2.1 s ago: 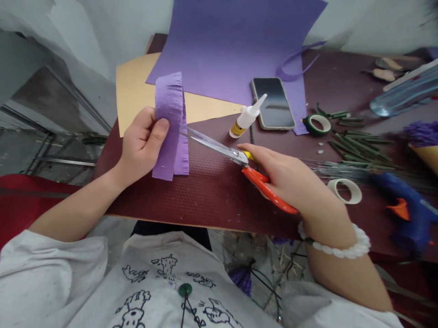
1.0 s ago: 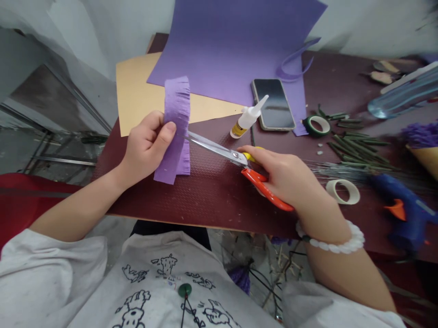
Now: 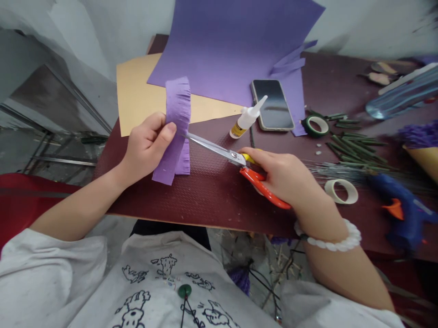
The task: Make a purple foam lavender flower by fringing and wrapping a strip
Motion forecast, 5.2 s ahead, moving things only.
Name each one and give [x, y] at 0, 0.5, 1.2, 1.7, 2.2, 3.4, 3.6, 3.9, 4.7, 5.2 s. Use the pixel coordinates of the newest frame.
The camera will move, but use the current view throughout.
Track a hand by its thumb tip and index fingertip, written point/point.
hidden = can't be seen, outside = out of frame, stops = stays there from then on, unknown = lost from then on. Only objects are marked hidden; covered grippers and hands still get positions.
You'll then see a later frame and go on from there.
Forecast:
fringed purple foam strip: [179, 125] [178, 125] [178, 126] [171, 123] [171, 121] [181, 127] [178, 127] [189, 130] [182, 126] [181, 137]
scissors with red and yellow handles: [240, 159] [239, 160] [238, 159] [240, 157] [244, 153] [250, 141] [248, 141] [254, 139] [236, 153] [231, 157]
left hand: [180, 126]/[164, 140] [177, 127]/[166, 141] [179, 126]/[161, 143] [173, 119]/[158, 136] [169, 116]/[157, 93] [193, 162]/[192, 157] [192, 158]/[190, 157] [185, 135]/[190, 148] [189, 150]/[195, 146] [194, 150]/[195, 151]
right hand: [244, 169]/[238, 156] [243, 171]/[236, 157] [246, 167]/[239, 159] [244, 168]/[239, 147] [247, 167]/[241, 146] [251, 160]/[249, 135] [251, 160]/[249, 135] [249, 158]/[251, 129] [238, 167]/[248, 122] [233, 171]/[238, 130]

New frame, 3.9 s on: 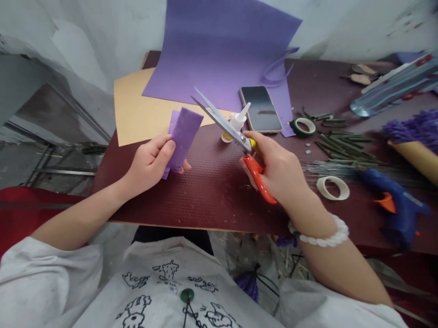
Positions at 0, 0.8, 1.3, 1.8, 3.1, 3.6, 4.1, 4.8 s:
fringed purple foam strip: [181, 138] [173, 135] [173, 145] [171, 144] [174, 142] stops
scissors with red and yellow handles: [244, 143] [227, 157] [223, 161] stops
left hand: [177, 143]/[184, 155] [182, 157]/[187, 153] [186, 157]/[188, 157] [182, 159]/[187, 159] [189, 157]/[183, 159] [183, 155]/[182, 157] [180, 152]/[177, 151] [180, 152]/[178, 152]
right hand: [241, 161]/[241, 133] [230, 170]/[236, 128] [226, 174]/[228, 135] [225, 175]/[221, 144] [223, 175]/[220, 147] [225, 171]/[224, 158] [223, 173]/[220, 147] [225, 172]/[222, 157]

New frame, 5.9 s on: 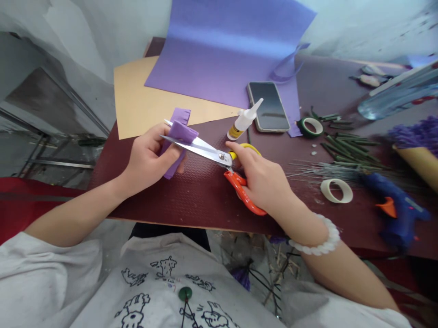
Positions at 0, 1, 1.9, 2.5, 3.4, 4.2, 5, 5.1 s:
left hand: [185, 144]/[185, 144] [181, 142]/[182, 145] [187, 149]/[185, 150] [185, 147]/[181, 154] [180, 138]/[177, 146] [181, 144]/[178, 152] [182, 141]/[175, 143] [186, 145]/[176, 145]
right hand: [231, 171]/[227, 146] [233, 171]/[227, 152] [234, 172]/[228, 156] [234, 172]/[229, 159] [231, 174]/[226, 149] [234, 171]/[229, 160] [232, 172]/[227, 148] [233, 172]/[227, 149]

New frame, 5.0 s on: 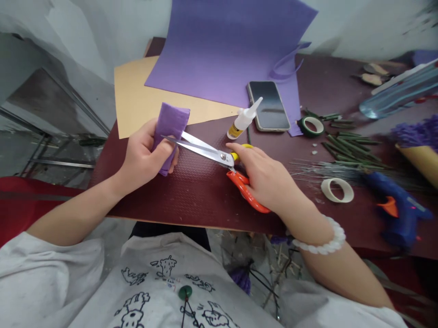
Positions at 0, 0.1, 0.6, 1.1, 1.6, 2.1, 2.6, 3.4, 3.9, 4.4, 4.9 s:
fringed purple foam strip: [170, 131] [172, 132] [177, 133] [178, 131] [182, 133] [183, 133] [178, 130] [185, 130] stops
left hand: [182, 140]/[174, 143] [185, 144]/[175, 144] [183, 151]/[180, 150] [184, 146]/[179, 147] [190, 150]/[181, 150] [189, 148]/[184, 151] [185, 144]/[180, 145] [187, 148]/[184, 153] [187, 150]/[183, 157] [185, 145]/[182, 150] [187, 147]/[181, 151]
right hand: [232, 171]/[227, 148] [233, 171]/[227, 149] [236, 171]/[227, 151] [233, 169]/[227, 151] [232, 169]/[227, 147] [231, 171]/[230, 159] [230, 171]/[226, 145] [234, 169]/[232, 155] [234, 171]/[231, 158] [234, 170]/[228, 149] [234, 168]/[229, 154]

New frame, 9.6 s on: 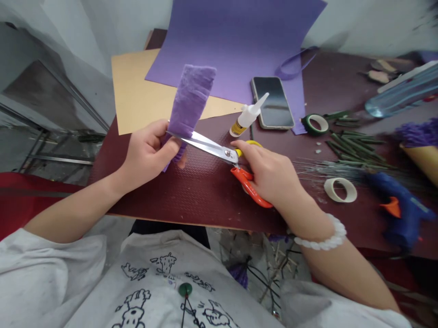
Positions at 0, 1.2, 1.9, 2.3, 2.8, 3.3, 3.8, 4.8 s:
fringed purple foam strip: [186, 114] [187, 113] [191, 106] [194, 110] [190, 102] [193, 111] [195, 110] [189, 114]

